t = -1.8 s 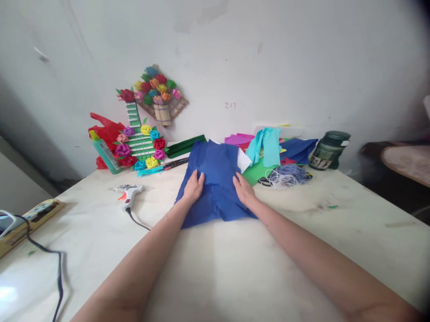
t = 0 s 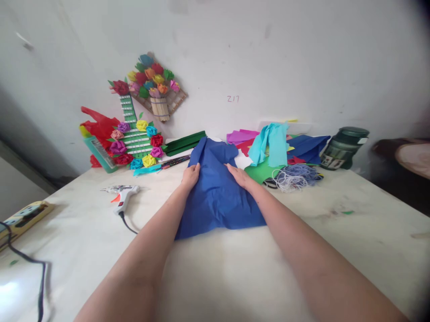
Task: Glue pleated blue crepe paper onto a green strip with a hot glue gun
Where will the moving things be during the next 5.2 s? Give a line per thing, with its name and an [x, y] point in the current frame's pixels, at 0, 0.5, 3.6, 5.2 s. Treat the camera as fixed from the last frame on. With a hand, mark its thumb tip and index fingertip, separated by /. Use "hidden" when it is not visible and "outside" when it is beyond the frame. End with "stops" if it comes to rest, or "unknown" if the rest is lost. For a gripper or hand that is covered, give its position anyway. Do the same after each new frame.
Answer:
large dark blue crepe paper sheet: [215, 191] [216, 191] [210, 159] hidden
left hand: [200, 163]/[201, 169] [201, 165]/[201, 169] [183, 151]/[174, 153] unknown
right hand: [228, 164]/[224, 165] [233, 162]/[225, 162] [228, 221]/[219, 198] [235, 207]/[231, 211]

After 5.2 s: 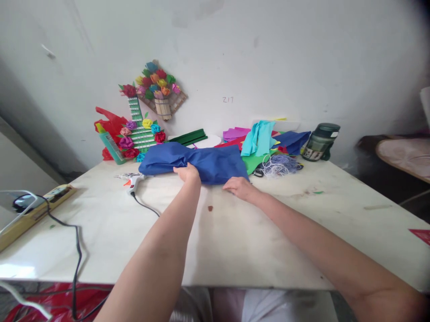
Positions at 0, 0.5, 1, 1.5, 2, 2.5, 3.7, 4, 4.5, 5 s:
yellow and purple paper scraps: hidden hidden [211, 192] [209, 204] [212, 204] [221, 180] hidden hidden hidden hidden
right hand: [225, 188]/[222, 192] [211, 210]/[209, 215] [208, 194]/[211, 192] [209, 206]/[202, 207] [205, 204]/[206, 204] [216, 179]/[218, 177] [207, 183]/[205, 179] [209, 181]/[206, 178] [204, 177]/[201, 174] [202, 173]/[202, 175]

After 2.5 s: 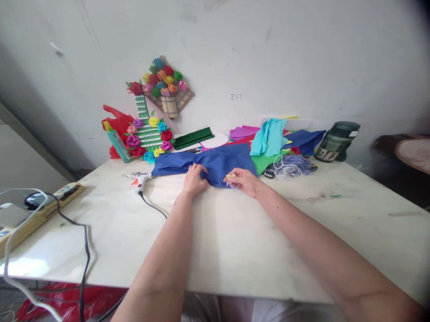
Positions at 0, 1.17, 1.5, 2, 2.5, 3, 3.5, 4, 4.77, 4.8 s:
left hand: [202, 180]/[206, 172] [200, 173]/[200, 172] [199, 169]/[198, 169] [199, 169]/[197, 168] [198, 170]/[198, 169] [202, 173]/[198, 167] [197, 171]/[198, 169] [199, 172]/[203, 169] [212, 171]/[208, 171] [212, 170]/[208, 171]
right hand: [227, 180]/[229, 178] [216, 184]/[213, 179] [218, 182]/[214, 178] [213, 177]/[209, 174] [211, 173]/[210, 175] [208, 171]/[209, 171] [207, 169]/[210, 170] [209, 171]/[213, 176] [225, 170]/[225, 168] [225, 169]/[225, 168]

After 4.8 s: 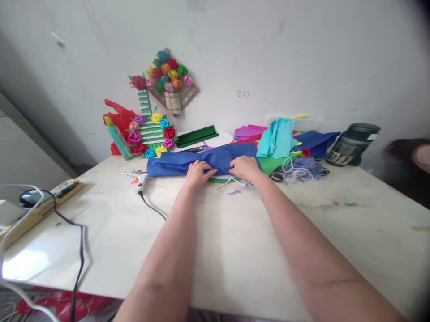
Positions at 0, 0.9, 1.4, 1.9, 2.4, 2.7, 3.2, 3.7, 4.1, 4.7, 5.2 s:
left hand: [216, 171]/[212, 172] [216, 165]/[213, 168] [213, 160]/[211, 163] [215, 162]/[212, 161] [215, 171]/[213, 166] stops

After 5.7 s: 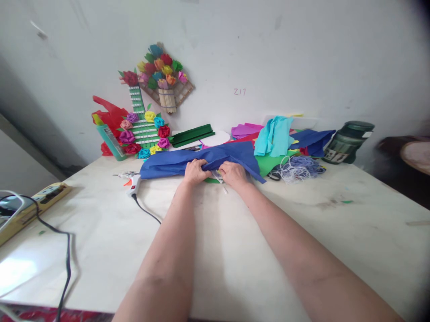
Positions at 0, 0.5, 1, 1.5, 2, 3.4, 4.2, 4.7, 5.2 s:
left hand: [211, 172]/[209, 167] [214, 173]/[208, 169] [213, 171]/[207, 169] [214, 171]/[209, 170] [208, 178]/[208, 169] [218, 173]/[215, 169] stops

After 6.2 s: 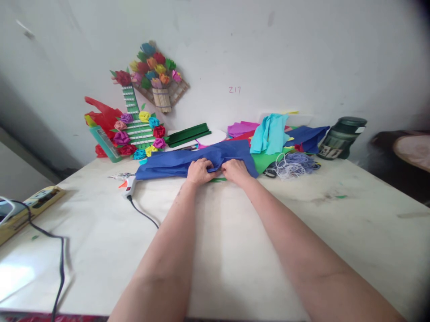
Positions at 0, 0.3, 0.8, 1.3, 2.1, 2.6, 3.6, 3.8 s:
right hand: [224, 170]/[222, 172] [224, 170]/[222, 172] [225, 180]/[220, 182] [223, 179]/[219, 181] [224, 185]/[220, 186] [223, 179]/[221, 182] [230, 152]/[227, 149] [229, 154]/[224, 142]

